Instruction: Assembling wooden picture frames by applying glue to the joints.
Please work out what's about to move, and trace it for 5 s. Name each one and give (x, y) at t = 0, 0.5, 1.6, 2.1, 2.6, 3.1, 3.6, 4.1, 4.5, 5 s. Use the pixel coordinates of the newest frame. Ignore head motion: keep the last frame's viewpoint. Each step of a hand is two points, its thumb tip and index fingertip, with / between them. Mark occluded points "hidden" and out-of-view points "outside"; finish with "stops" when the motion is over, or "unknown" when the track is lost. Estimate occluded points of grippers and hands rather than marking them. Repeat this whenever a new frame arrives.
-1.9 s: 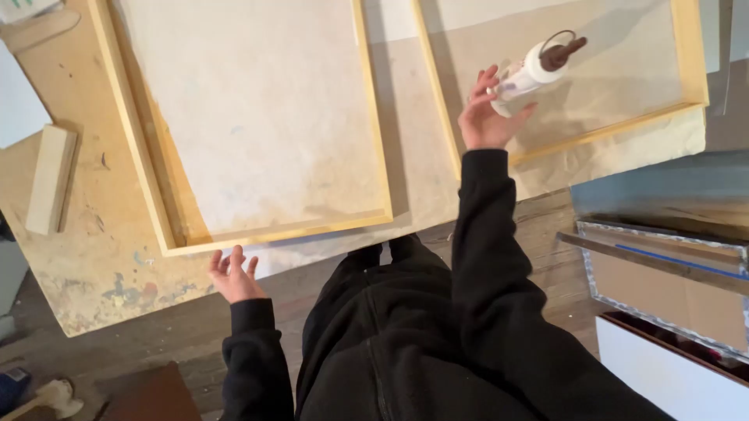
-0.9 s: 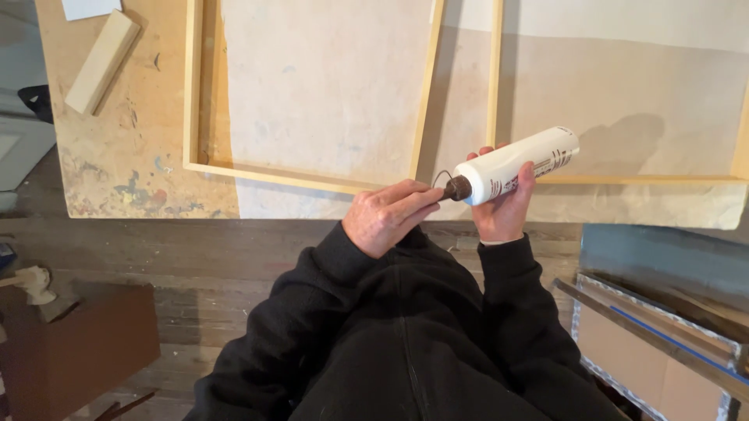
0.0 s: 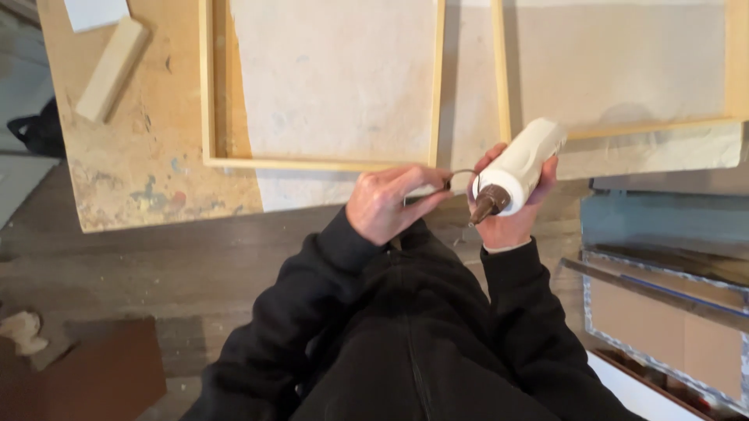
white glue bottle with brown nozzle: (522, 164) (518, 180) (542, 167) (595, 185) (589, 153) (593, 164) (594, 155) (590, 150) stops
left hand: (446, 194)/(438, 184) (438, 238)/(430, 213) (511, 209)/(514, 202) (502, 216)/(491, 192) (490, 176)/(495, 170) (488, 166)/(512, 166) stops
right hand: (556, 162)/(504, 147) (548, 182)/(498, 161) (588, 174)/(538, 146) (585, 186)/(580, 155) (530, 157)/(566, 133) (526, 178)/(557, 135) (524, 162)/(548, 137) (517, 156)/(536, 137) stops

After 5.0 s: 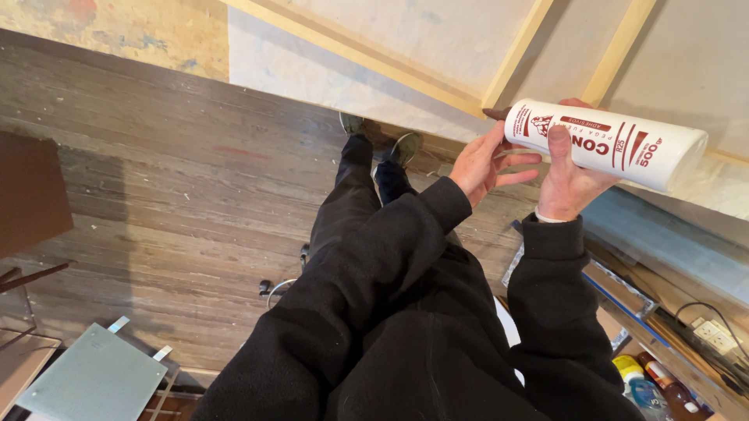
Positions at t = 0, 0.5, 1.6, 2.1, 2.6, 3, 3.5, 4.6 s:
white glue bottle with brown nozzle: (598, 143) (592, 144) (593, 147) (596, 149) (593, 148) (646, 126) (689, 58) (718, 20)
left hand: (503, 124)/(525, 131) (500, 123)/(525, 131) (498, 123)/(522, 135) (499, 125)/(523, 136) (500, 127)/(522, 138) (529, 138)/(549, 145) (409, 116)/(422, 90) (409, 110)/(433, 69)
right hand: (553, 126)/(586, 111) (545, 129)/(590, 111) (544, 129)/(591, 116) (547, 129)/(593, 116) (545, 132)/(592, 116) (625, 119)/(668, 106) (678, 62)/(693, 43) (486, 124)/(483, 81)

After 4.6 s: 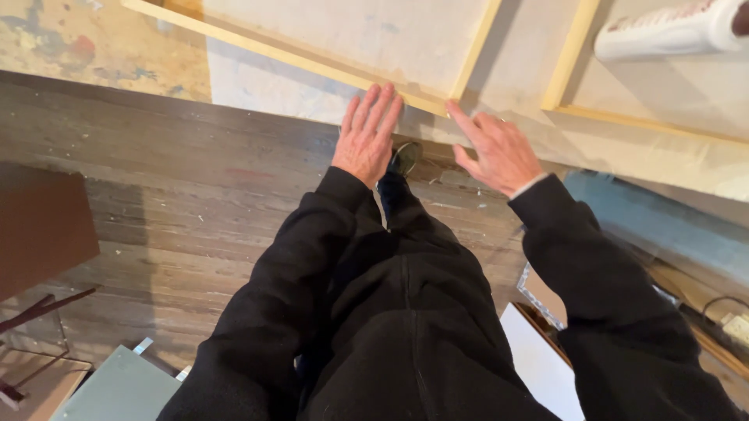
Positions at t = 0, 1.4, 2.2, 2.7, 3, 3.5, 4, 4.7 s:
right hand: (459, 142)/(450, 102) (455, 146)/(452, 108) (455, 143)/(456, 97) (450, 146)/(455, 97) (437, 147)/(451, 98) (444, 144)/(444, 100) (459, 143)/(451, 112) (459, 152)/(455, 132)

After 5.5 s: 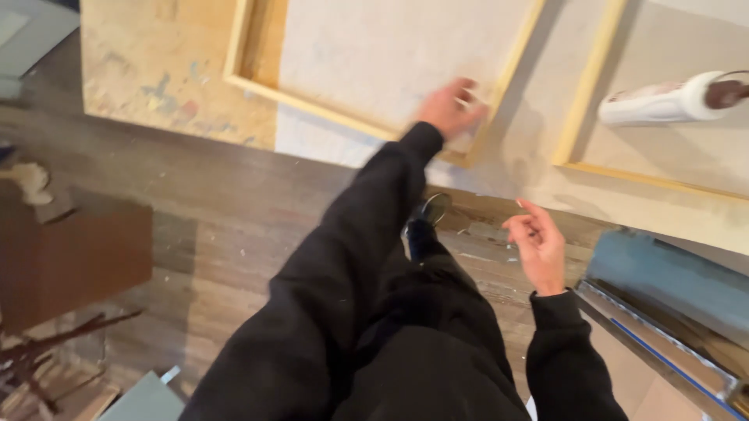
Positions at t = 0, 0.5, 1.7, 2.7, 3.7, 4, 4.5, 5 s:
light wooden picture frame: (380, 47) (417, 31) outside (400, 84) (361, 91) (364, 107) (365, 148) (365, 148)
left hand: (485, 109)/(473, 86) (284, 91)/(266, 73) (489, 60)/(496, 26) (349, 216)/(360, 204) (336, 195)/(346, 191) (418, 203)/(426, 177) (454, 193)/(451, 168) (457, 189)/(452, 163)
right hand: (512, 222)/(518, 200) (573, 171)/(560, 161) (625, 228)/(584, 213) (565, 228)/(592, 216) (547, 270)/(548, 221) (523, 246)/(534, 210) (524, 227)/(522, 192) (545, 217)/(525, 187)

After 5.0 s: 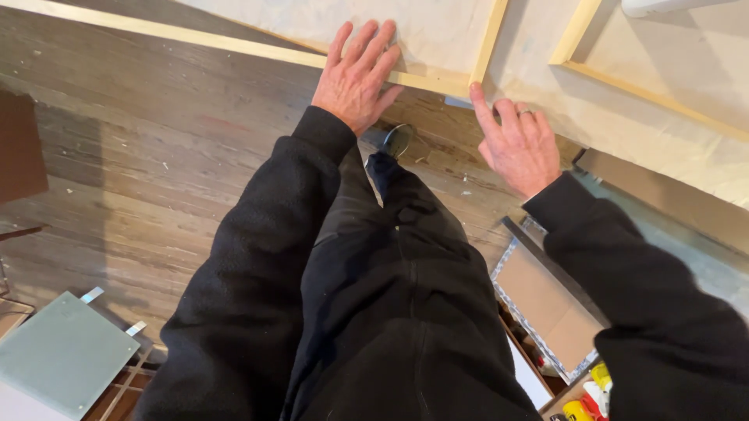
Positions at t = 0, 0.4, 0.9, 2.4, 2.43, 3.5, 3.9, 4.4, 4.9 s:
left hand: (398, 84)/(394, 46) (398, 84)/(396, 42) (397, 81)/(395, 43) (393, 96)/(395, 61) (394, 95)/(396, 60) (390, 98)/(405, 55) stops
right hand: (497, 125)/(480, 82) (510, 133)/(504, 96) (492, 114)/(475, 77) (459, 128)/(467, 79) (459, 128)/(466, 79) (470, 120)/(456, 78) (472, 118)/(459, 77) (485, 116)/(482, 90) (484, 126)/(474, 94)

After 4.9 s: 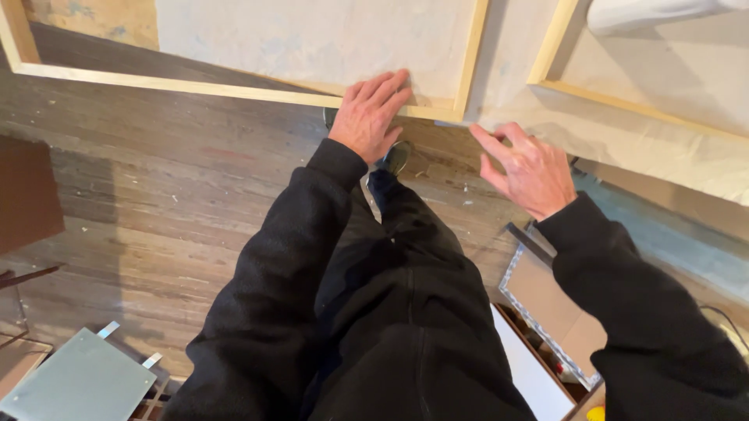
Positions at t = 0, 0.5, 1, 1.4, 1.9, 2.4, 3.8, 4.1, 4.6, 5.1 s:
light wooden picture frame: (246, 30) (246, 30) outside outside (309, 127) (292, 136) (318, 9) (318, 23) (309, 39) (309, 39)
left hand: (394, 128)/(408, 89) (400, 138)/(407, 95) outside (422, 138)/(431, 93) (291, 297)/(322, 266) (259, 291)/(287, 265) (291, 117)/(302, 117) (295, 95)/(297, 98) (347, 117)/(362, 78) (344, 112)/(362, 79)
right hand: (492, 151)/(479, 122) (462, 156)/(466, 114) (486, 204)/(501, 172) (532, 129)/(565, 86) (551, 57)/(533, 9) (536, 67)/(520, 34) (521, 135)/(537, 84) (466, 185)/(475, 153) (458, 178)/(460, 138) (479, 175)/(474, 136)

